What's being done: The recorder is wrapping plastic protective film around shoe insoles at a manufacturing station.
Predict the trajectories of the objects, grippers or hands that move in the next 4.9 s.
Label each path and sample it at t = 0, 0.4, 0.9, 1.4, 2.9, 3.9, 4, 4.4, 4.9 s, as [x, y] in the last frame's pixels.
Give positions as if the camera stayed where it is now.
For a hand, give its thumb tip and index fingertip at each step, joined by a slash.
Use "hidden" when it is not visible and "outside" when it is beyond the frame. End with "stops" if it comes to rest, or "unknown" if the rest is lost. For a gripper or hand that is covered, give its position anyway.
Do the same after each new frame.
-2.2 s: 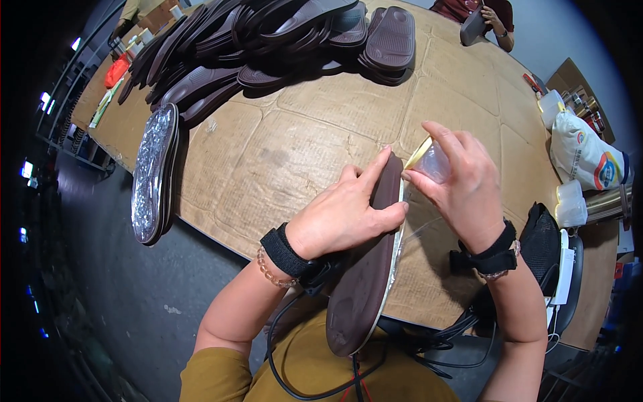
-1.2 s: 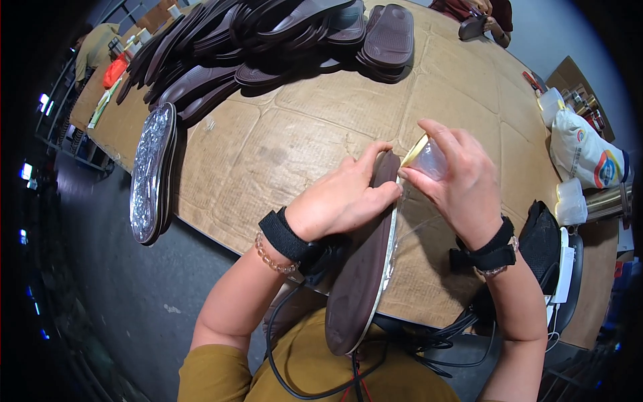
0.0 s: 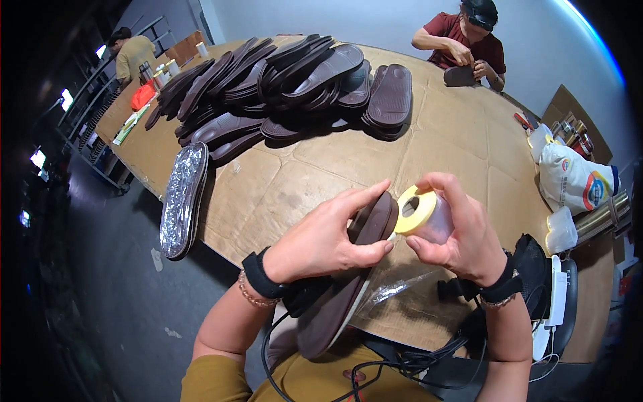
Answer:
dark brown shoe insole: [349, 275] [338, 289] [340, 290] [345, 289] [336, 310] [340, 311] [341, 310] [348, 260] [337, 243]
roll of clear film with yellow tape edge: [425, 215] [426, 206] [425, 210] [423, 211] [401, 266] [403, 243] [403, 248] [456, 258] [433, 242]
left hand: [383, 248]/[386, 179] [370, 260]/[372, 192] [378, 266]/[372, 196] [381, 271]/[377, 199] [363, 308]/[365, 254] [370, 311]/[367, 249] [367, 319]/[364, 256] [367, 315]/[414, 231] [364, 294]/[377, 206]
right hand: [407, 239]/[422, 183] [401, 231]/[429, 174] [402, 228]/[426, 177] [404, 226]/[427, 180] [383, 307]/[385, 241] [382, 269]/[403, 214] [383, 276]/[403, 214] [402, 299]/[471, 199] [390, 279]/[440, 177]

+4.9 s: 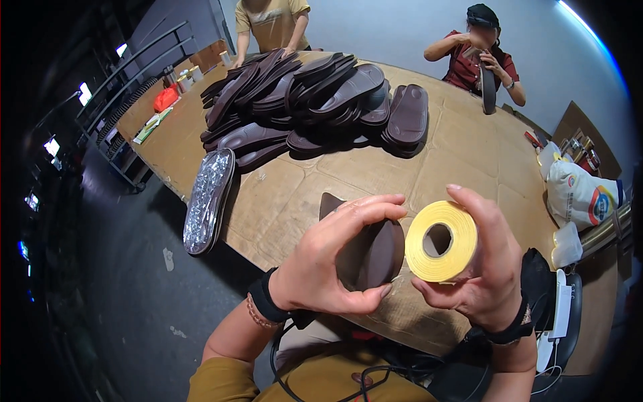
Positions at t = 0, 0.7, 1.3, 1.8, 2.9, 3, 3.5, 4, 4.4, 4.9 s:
dark brown shoe insole: [362, 244] [360, 242] [357, 250] [346, 248] [343, 251] [343, 253] [340, 261] stops
roll of clear film with yellow tape edge: [445, 243] [450, 231] [439, 248] [423, 276] [419, 244] [415, 248] [408, 281] [403, 297] [409, 296] [408, 277]
left hand: [382, 291]/[398, 213] [380, 288]/[397, 198] [390, 290]/[397, 215] [376, 303]/[376, 225] [372, 310]/[377, 230] [372, 314]/[375, 234] [376, 326]/[373, 271] [375, 334]/[370, 290] [366, 328]/[368, 281] [363, 332]/[364, 280]
right hand: [407, 276]/[452, 188] [412, 258]/[464, 178] [411, 271]/[454, 192] [406, 308]/[423, 233] [394, 267]/[427, 215] [391, 273]/[423, 220] [384, 303]/[414, 254] [381, 317]/[407, 265] [382, 330]/[413, 265] [379, 303]/[410, 248]

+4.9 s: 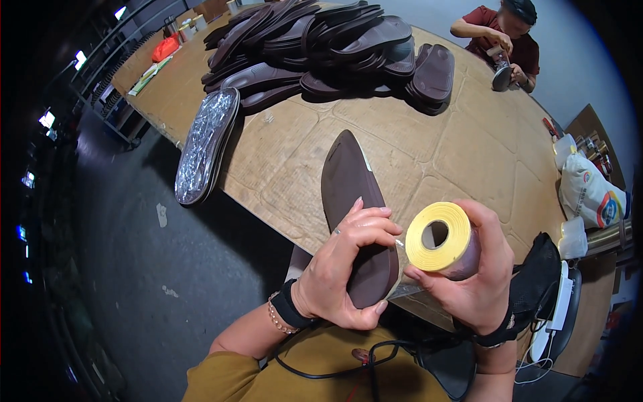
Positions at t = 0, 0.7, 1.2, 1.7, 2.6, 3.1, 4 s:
dark brown shoe insole: [361, 219] [356, 220] [362, 218] [354, 211] stops
roll of clear film with yellow tape edge: [443, 241] [421, 249] [424, 255] [400, 267] [410, 259] [405, 247] [429, 293]
left hand: [381, 302]/[392, 240] [376, 305]/[380, 252] [384, 312]/[386, 262] [371, 303]/[374, 261] [363, 294]/[366, 248] unknown
right hand: [405, 269]/[450, 208] [390, 274]/[430, 216] [391, 282]/[432, 225] [376, 293]/[405, 240] [391, 284]/[412, 232] [387, 266]/[412, 220] [398, 306]/[450, 265]

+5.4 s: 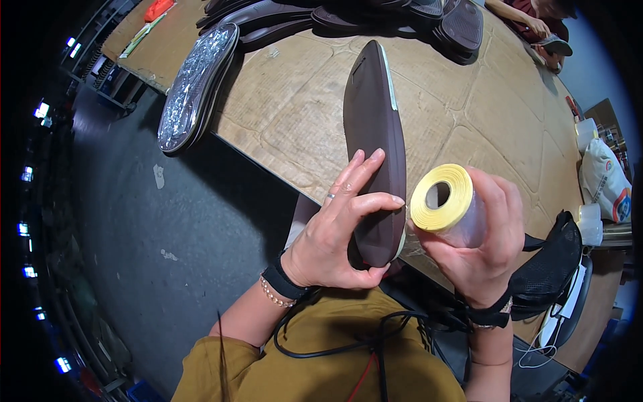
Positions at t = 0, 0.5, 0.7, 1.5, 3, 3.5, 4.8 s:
dark brown shoe insole: hidden [377, 153] [376, 153] [378, 146] [375, 143] stops
roll of clear film with yellow tape edge: [448, 205] [444, 203] [442, 203] [449, 176] [439, 180] [440, 147] [427, 149]
right hand: [425, 223]/[465, 170] [421, 223]/[458, 171] [423, 223]/[459, 170] [426, 209]/[457, 145] [421, 214]/[442, 142] [415, 176]/[448, 112] [407, 182]/[439, 109]

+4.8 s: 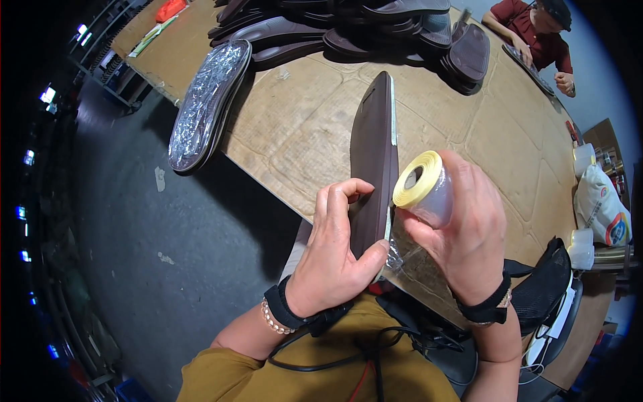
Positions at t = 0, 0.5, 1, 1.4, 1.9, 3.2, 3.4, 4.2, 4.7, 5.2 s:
dark brown shoe insole: [374, 176] [370, 178] [396, 196] [411, 200] [408, 196] [412, 197] [410, 199] [405, 199] [405, 200] [409, 204]
roll of clear film with yellow tape edge: [426, 189] [415, 188] [440, 214] [475, 208] [466, 200] [465, 205] [465, 206] [462, 199] [460, 196] [474, 197]
left hand: [380, 244]/[363, 186] [374, 227]/[353, 172] [387, 256]/[383, 185] [391, 267]/[403, 202] [389, 266]/[397, 202] [390, 272]/[413, 225] [389, 268]/[408, 236] [385, 264]/[387, 253] [405, 235]/[404, 152] [413, 243]/[412, 161]
right hand: [405, 216]/[440, 153] [397, 216]/[431, 153] [424, 248]/[448, 183] [440, 239]/[480, 184] [430, 218]/[482, 172] [432, 215]/[486, 181] [432, 214]/[486, 181] unknown

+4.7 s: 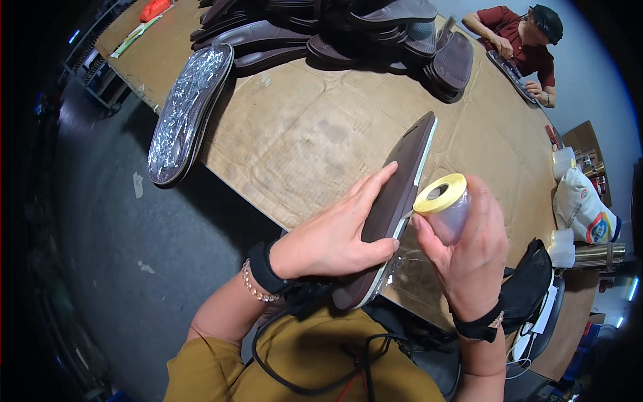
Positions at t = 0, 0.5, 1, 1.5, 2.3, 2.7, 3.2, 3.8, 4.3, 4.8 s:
roll of clear film with yellow tape edge: [443, 206] [457, 207] [462, 182] [456, 184] [455, 186] [457, 188] [457, 187] [465, 172] [465, 164] [464, 164]
left hand: [389, 245]/[387, 162] [397, 253]/[395, 171] [396, 254]/[395, 174] [396, 254]/[394, 172] [385, 249]/[408, 226] [385, 254]/[401, 243] [389, 266]/[392, 244] [402, 249]/[393, 232] stops
right hand: [419, 218]/[467, 176] [432, 239]/[463, 174] [434, 200]/[478, 153] [433, 202]/[473, 155] [433, 204]/[473, 159] [439, 209]/[474, 153] [442, 208]/[473, 154] [440, 194]/[475, 151] [444, 181]/[481, 143] [442, 178]/[480, 142]

